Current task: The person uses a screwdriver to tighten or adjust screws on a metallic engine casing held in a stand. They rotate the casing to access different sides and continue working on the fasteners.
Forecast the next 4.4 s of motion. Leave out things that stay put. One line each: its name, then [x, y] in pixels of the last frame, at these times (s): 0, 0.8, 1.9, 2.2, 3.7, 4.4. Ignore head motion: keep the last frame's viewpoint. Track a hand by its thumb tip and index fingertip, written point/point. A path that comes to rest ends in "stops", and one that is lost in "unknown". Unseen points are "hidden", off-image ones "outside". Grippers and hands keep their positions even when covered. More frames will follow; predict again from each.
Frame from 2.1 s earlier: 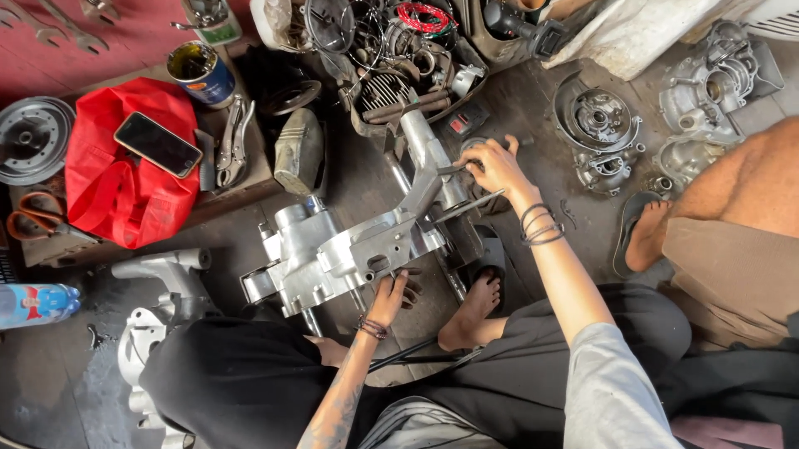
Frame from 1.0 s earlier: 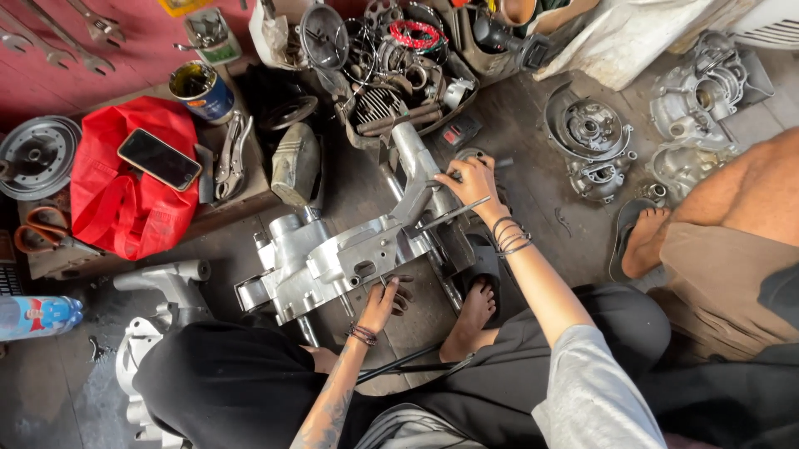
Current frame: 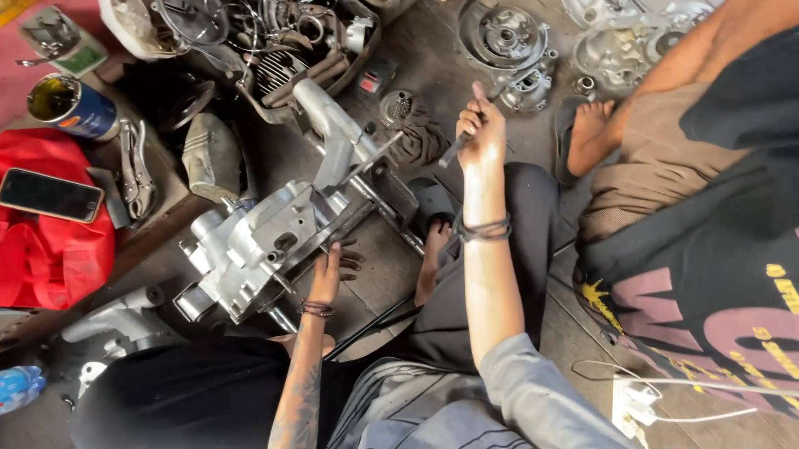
silver engine casing on metal stand: [282, 224] [281, 229] [299, 231] [293, 225] [301, 215] [306, 239]
bent flat metal hand tool: [471, 127] [438, 84] hidden hidden hidden hidden
left hand: [336, 243]/[355, 241] [338, 244]/[358, 244] [350, 255]/[359, 247] [341, 267]/[358, 262] [175, 269]/[183, 263] [188, 302]/[195, 293]
right hand: [477, 101]/[473, 84] [425, 64]/[415, 49] [355, 143]/[395, 145] [379, 155]/[400, 161] [403, 159]/[410, 166] [385, 167]/[401, 177]

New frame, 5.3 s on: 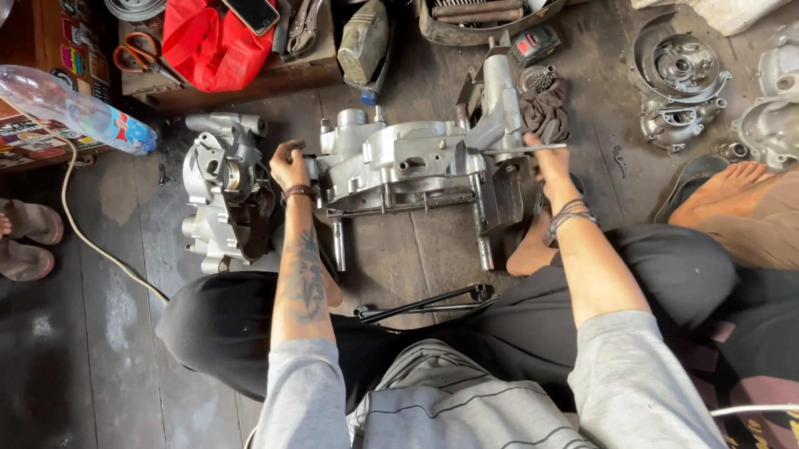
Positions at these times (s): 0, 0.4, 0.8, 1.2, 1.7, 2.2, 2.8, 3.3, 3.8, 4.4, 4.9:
silver engine casing on metal stand: [409, 155] [412, 161] [417, 181] [420, 187] [411, 184] [409, 195] stops
bent flat metal hand tool: hidden hidden hidden hidden [516, 220] [474, 233] [452, 254] [464, 231] [464, 214] [464, 220] [467, 228]
left hand: [297, 150]/[302, 141] [315, 161]/[294, 160] [322, 175]/[300, 169] [321, 187]/[301, 181] [339, 196]/[314, 189] [374, 211]/[368, 186] [371, 214]/[368, 190] stops
right hand: [525, 135]/[537, 144] [522, 142]/[534, 151] [532, 170]/[534, 181] [538, 178]/[539, 197] [524, 202]/[524, 203] [475, 215]/[474, 199] [457, 270]/[453, 247] [474, 245]/[457, 241] [465, 227]/[449, 221] [457, 231]/[453, 227] [466, 243]/[464, 241]

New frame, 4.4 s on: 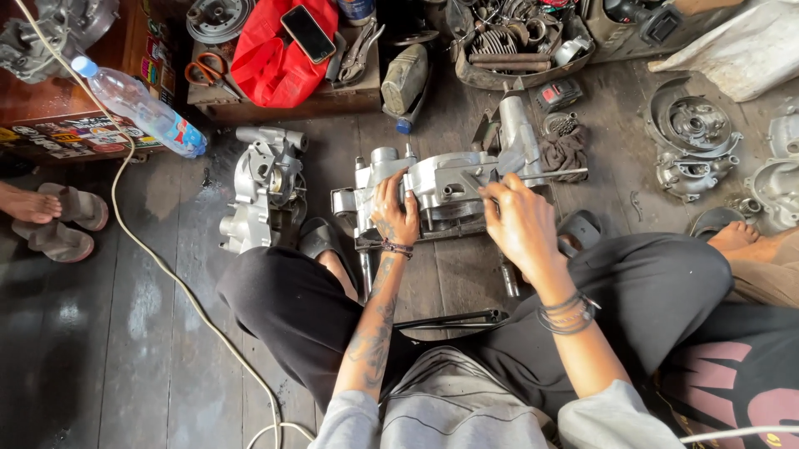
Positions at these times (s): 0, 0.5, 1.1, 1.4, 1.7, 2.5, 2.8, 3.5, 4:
bent flat metal hand tool: [496, 193] [498, 200] [511, 201] [503, 199] [508, 194] [542, 149] [524, 152] [503, 148] [502, 153]
left hand: [408, 193]/[408, 171] [409, 193]/[409, 171] [410, 193]/[410, 171] [411, 194]/[410, 172] [409, 193]/[409, 172] [411, 192]/[412, 170] [410, 192]/[411, 170] [460, 168]/[436, 132] [442, 166]/[409, 137]
right hand: [489, 202]/[485, 200] [496, 213]/[493, 213] [508, 206]/[503, 204] [495, 209]/[495, 208] [506, 201]/[504, 201] [518, 164]/[521, 158] [492, 166]/[494, 162] [489, 158]/[478, 161] [487, 165]/[482, 159]

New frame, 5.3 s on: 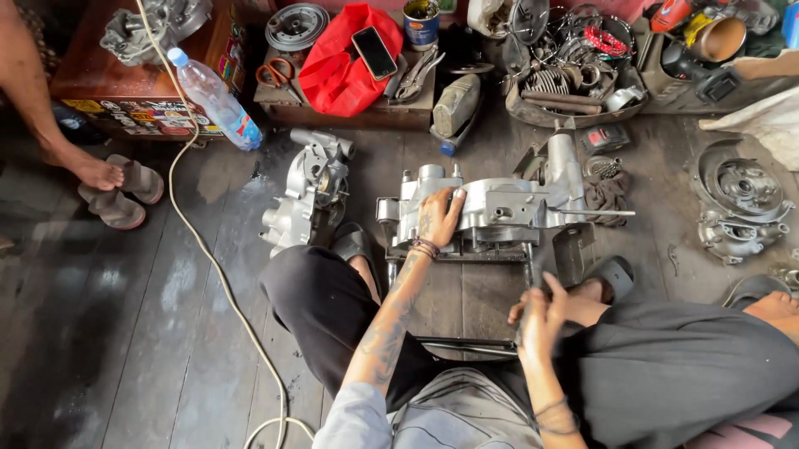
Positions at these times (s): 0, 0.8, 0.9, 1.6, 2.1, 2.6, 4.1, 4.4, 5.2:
bent flat metal hand tool: [529, 309] [522, 283] [523, 278] [522, 261] [530, 254] [513, 273] [500, 252] [513, 253] [533, 264]
right hand: [538, 289]/[548, 273] [524, 275]/[538, 259] [523, 269]/[533, 253] [517, 273]/[523, 255] [524, 266]/[531, 249] [517, 256]/[517, 257] [508, 238]/[500, 246] [526, 240]/[518, 247] [541, 248]/[532, 255]

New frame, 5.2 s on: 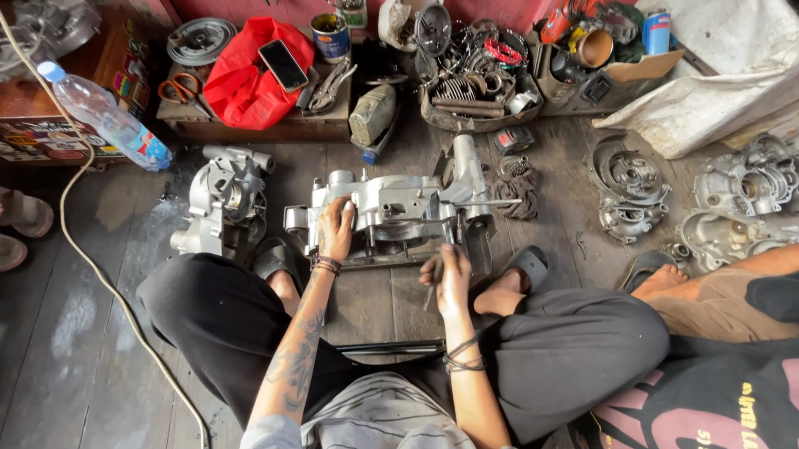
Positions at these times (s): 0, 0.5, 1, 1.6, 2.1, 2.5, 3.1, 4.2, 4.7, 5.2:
bent flat metal hand tool: [441, 259] [446, 263] [455, 261] [450, 262] [452, 260] [449, 262] [431, 264] [434, 247] [457, 243] [456, 232]
right hand: [446, 243]/[440, 251] [442, 244]/[437, 255] [463, 241]/[454, 250] [453, 241]/[446, 251] [458, 243]/[452, 254] [450, 242]/[441, 251] [432, 245]/[427, 256] [434, 252]/[429, 255] [445, 240]/[453, 240] [442, 233]/[455, 234]

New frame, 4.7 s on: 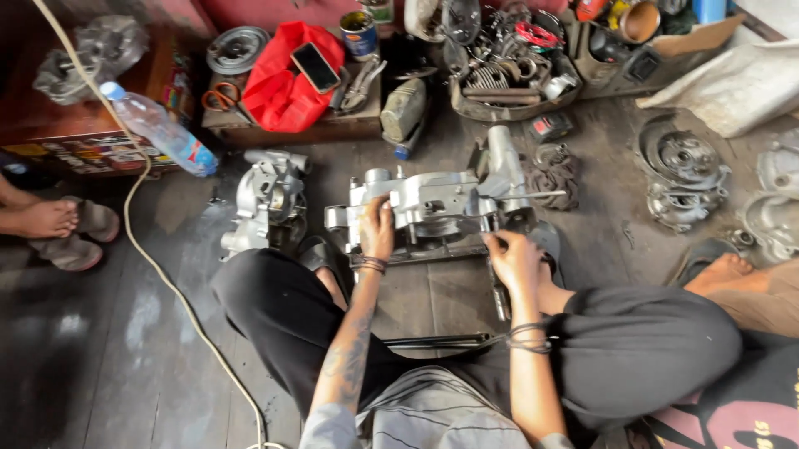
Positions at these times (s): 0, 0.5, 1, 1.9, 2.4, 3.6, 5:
bent flat metal hand tool: [496, 239] [495, 228] [475, 242] [447, 249] [438, 253] [406, 276] [384, 209]
left hand: [384, 203]/[390, 195] [387, 205]/[394, 197] [366, 223]/[367, 210] [384, 220]/[387, 208] [387, 216]/[389, 206] [411, 286]/[396, 258] [391, 210]/[393, 200]
right hand: [483, 236]/[491, 236] [480, 230]/[494, 230] [468, 244]/[467, 237] [441, 252]/[437, 244] [436, 256]/[432, 254] [417, 309]/[410, 276] [472, 228]/[486, 197]

